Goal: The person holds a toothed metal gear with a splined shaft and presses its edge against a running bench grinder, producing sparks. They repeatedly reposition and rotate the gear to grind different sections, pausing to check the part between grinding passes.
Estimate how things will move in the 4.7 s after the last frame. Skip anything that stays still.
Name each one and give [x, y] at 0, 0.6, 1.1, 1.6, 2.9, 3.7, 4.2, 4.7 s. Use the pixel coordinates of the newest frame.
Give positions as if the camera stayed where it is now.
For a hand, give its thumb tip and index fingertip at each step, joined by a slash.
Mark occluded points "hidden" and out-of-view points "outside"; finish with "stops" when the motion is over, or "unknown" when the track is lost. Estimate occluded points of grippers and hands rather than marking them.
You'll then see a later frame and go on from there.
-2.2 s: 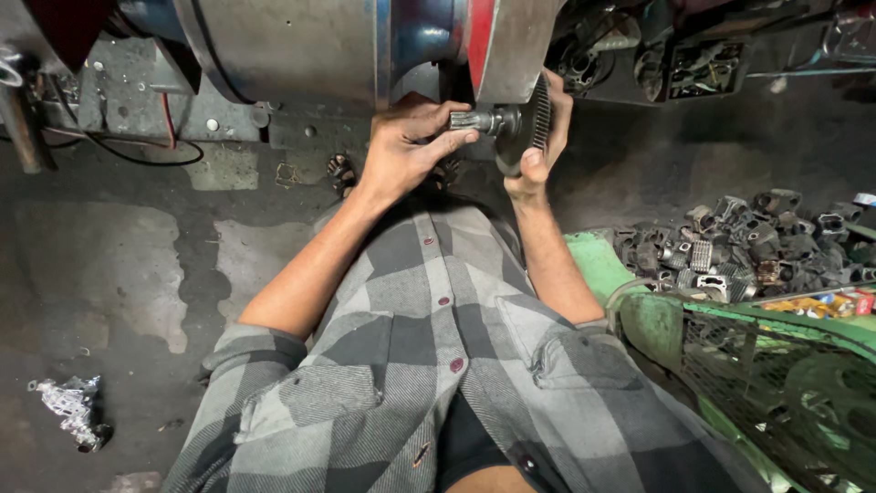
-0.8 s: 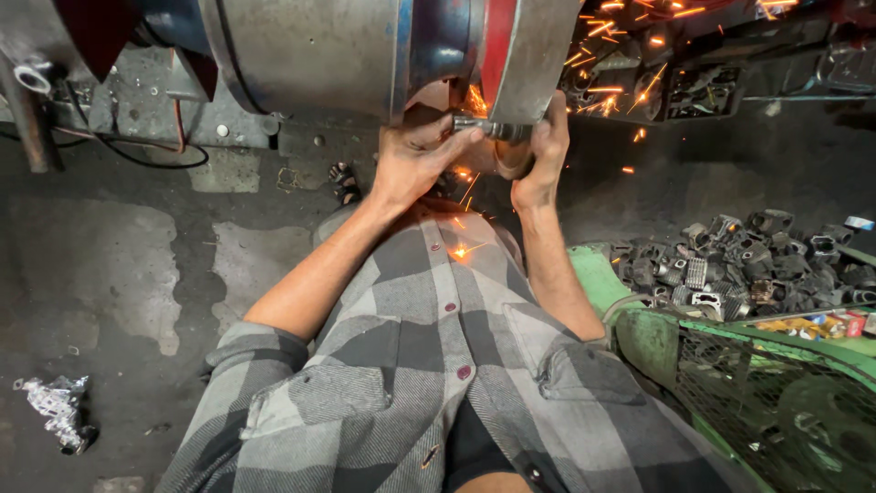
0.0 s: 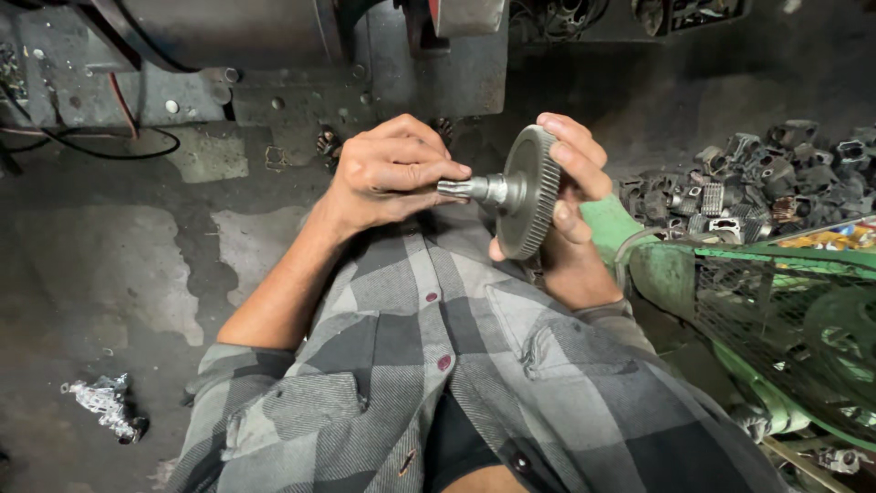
metal gear with splined shaft: [512, 192] [517, 151] [504, 124] [504, 111] [506, 118] [491, 71] stops
left hand: [456, 198]/[464, 168] [469, 180]/[471, 138] [471, 137]/[442, 141] [458, 117]/[450, 145] [477, 145]/[461, 120] [453, 85]/[431, 80] [448, 80]/[434, 74] [450, 71]/[437, 77]
right hand: [484, 261]/[562, 219] [543, 212]/[561, 82] [590, 104]/[511, 73] [545, 153]/[525, 51] [550, 149]/[541, 52] [532, 85]/[517, 9] [534, 67]/[511, 20] [535, 49]/[509, 34]

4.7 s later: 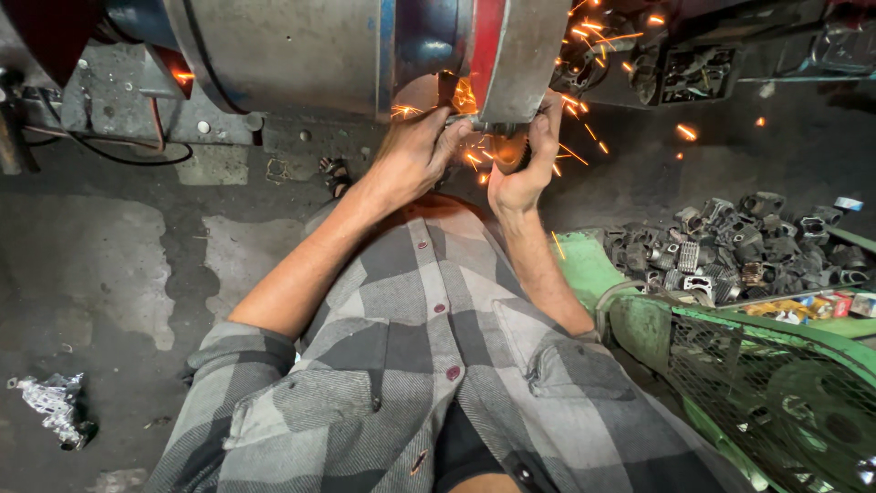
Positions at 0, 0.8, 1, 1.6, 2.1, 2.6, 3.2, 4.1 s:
metal gear with splined shaft: [505, 133] [503, 129] [503, 128] [500, 125] [519, 177] [512, 146] [500, 132] [503, 133]
left hand: [467, 125]/[454, 127] [464, 120]/[463, 118] [465, 118]/[460, 117] [460, 110]/[468, 98] [480, 193]/[467, 174] [478, 158]/[459, 146] [463, 122]/[450, 109] [464, 125]/[445, 109]
right hand: [547, 118]/[524, 100] [547, 109]/[525, 88] [548, 104]/[528, 82] [550, 97]/[522, 80] [539, 226]/[546, 155] [557, 162]/[549, 93] [551, 108]/[519, 85] [553, 110]/[525, 80]

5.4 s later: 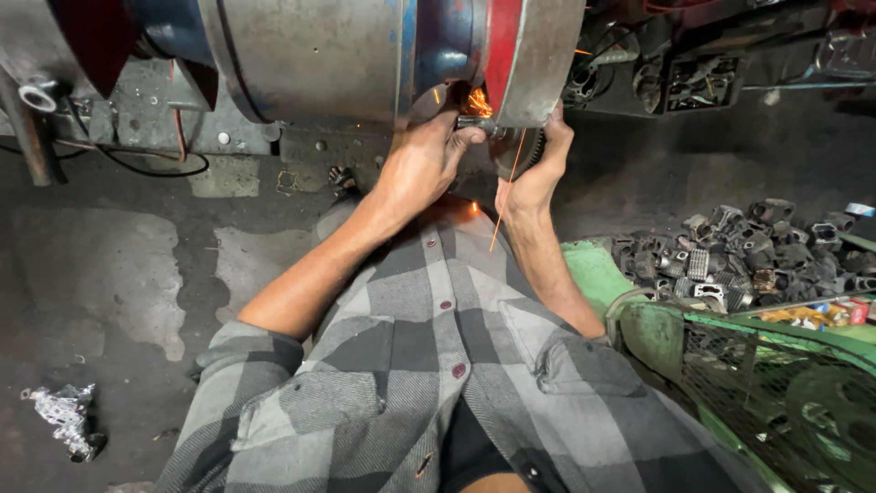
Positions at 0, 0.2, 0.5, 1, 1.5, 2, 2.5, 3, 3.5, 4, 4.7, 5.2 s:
metal gear with splined shaft: [511, 137] [510, 137] [510, 137] [512, 136] [512, 137] [509, 137] [512, 177] [519, 166] [508, 134] [508, 135] [509, 137] [500, 143]
left hand: [474, 131]/[456, 134] [476, 132]/[463, 122] [477, 131]/[456, 129] [479, 130]/[459, 131] [481, 124]/[470, 111] [477, 127]/[468, 96] [474, 190]/[464, 171] [481, 179]/[469, 153] [477, 135]/[461, 127] [478, 128]/[458, 113] [478, 127]/[452, 135] [461, 147]/[436, 153]
right hand: [562, 112]/[536, 83] [561, 112]/[533, 85] [560, 111]/[533, 80] [562, 109]/[539, 79] [562, 104]/[533, 85] [561, 101]/[531, 76] [534, 196]/[543, 136] [547, 190]/[558, 119] [549, 122]/[531, 104] [548, 111]/[528, 98] [555, 104]/[530, 86] [540, 111]/[512, 110]

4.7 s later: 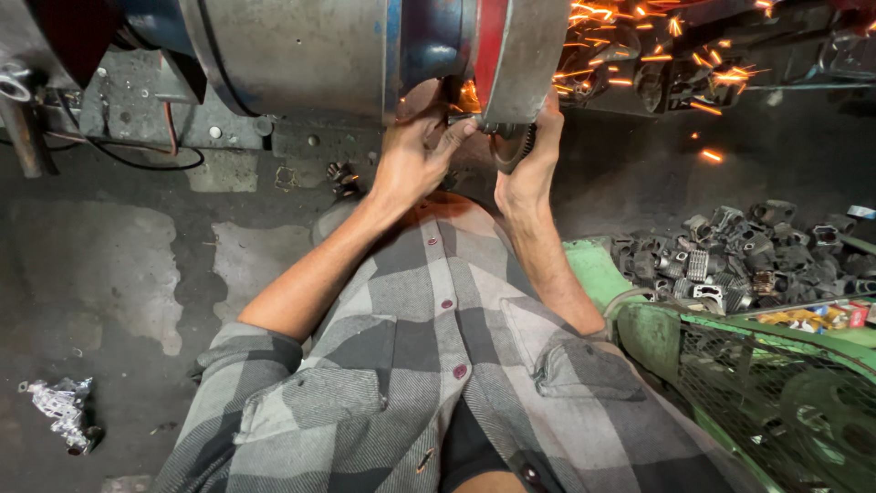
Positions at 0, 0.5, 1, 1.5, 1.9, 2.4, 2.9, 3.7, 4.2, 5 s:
metal gear with splined shaft: [504, 134] [495, 141] [502, 167] [503, 133] [499, 133] [502, 133] [502, 133] [499, 147] [485, 166] [489, 160]
left hand: [473, 124]/[448, 132] [456, 144]/[432, 150] [467, 182]/[459, 157] [468, 144]/[453, 128] [470, 135]/[456, 118] [473, 130]/[450, 128] [470, 129]/[449, 126] [468, 161]/[458, 146] [448, 179]/[440, 166] [450, 173]/[442, 162]
right hand: [551, 102]/[526, 84] [535, 108]/[507, 108] [523, 180]/[525, 130] [542, 132]/[530, 94] [539, 109]/[522, 95] [541, 102]/[521, 100] [544, 92]/[519, 92] [534, 143]/[522, 118] [523, 174]/[510, 109] [539, 152]/[512, 99]

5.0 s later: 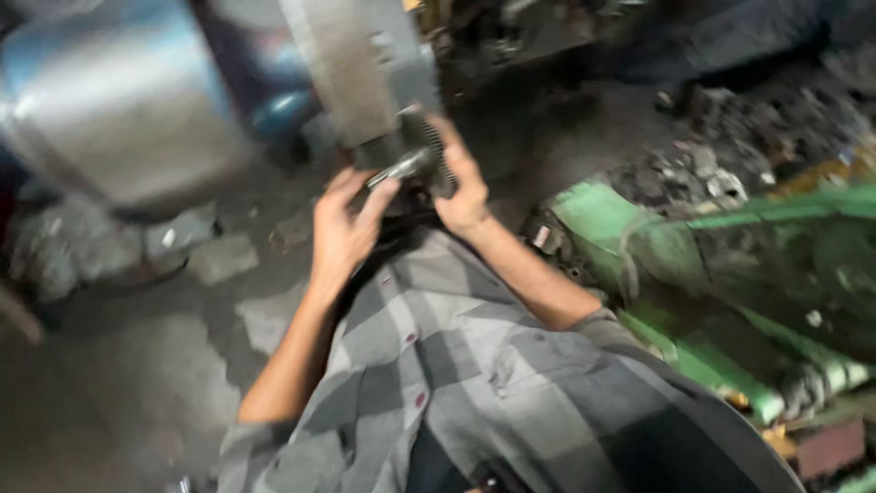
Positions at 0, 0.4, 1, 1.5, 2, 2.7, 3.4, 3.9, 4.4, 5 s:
metal gear with splined shaft: [419, 160] [420, 139] [417, 137] [419, 135] [421, 134] [421, 134] [424, 133] [422, 133] [424, 152] [452, 185]
left hand: [391, 186]/[382, 179] [392, 160]/[381, 150] [392, 146]/[361, 140] [386, 144]/[380, 137] [388, 141]/[381, 139] [386, 141]/[379, 146] [389, 133]/[383, 131] [389, 135]/[381, 136] [396, 172]/[388, 171] [425, 215]/[411, 183]
right hand: [454, 137]/[414, 98] [446, 143]/[416, 104] [443, 129]/[415, 88] [441, 116]/[416, 88] [441, 106]/[422, 103] [440, 94]/[420, 102] [447, 84]/[420, 92] [446, 81]/[411, 76] [458, 125]/[432, 113] [483, 217]/[470, 147]

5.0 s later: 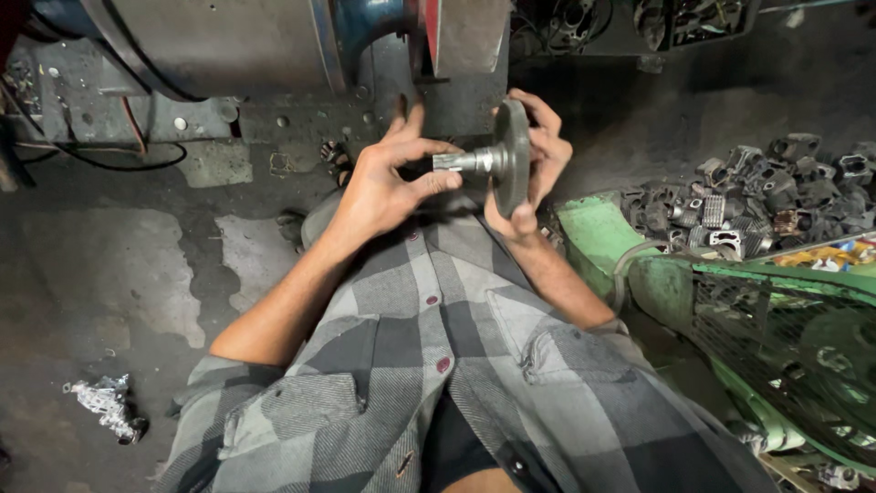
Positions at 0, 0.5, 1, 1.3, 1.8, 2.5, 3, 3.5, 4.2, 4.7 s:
metal gear with splined shaft: [498, 160] [487, 91] [484, 88] [484, 91] [486, 94] [486, 94] [485, 93] [485, 92] [499, 155] [491, 140]
left hand: [458, 183]/[453, 145] [450, 107]/[442, 93] [444, 97]/[431, 88] [444, 95]/[429, 90] [448, 93]/[444, 78] [450, 90]/[444, 78] [453, 84]/[440, 81] [454, 77]/[436, 84] [459, 181]/[456, 144] [451, 164]/[448, 141]
right hand: [524, 203]/[530, 126] [532, 87]/[511, 47] [526, 64]/[501, 41] [526, 60]/[501, 40] [529, 55]/[500, 44] [531, 44]/[495, 31] [530, 37]/[488, 34] [525, 24]/[487, 29] [528, 196]/[533, 124] [554, 146]/[521, 92]

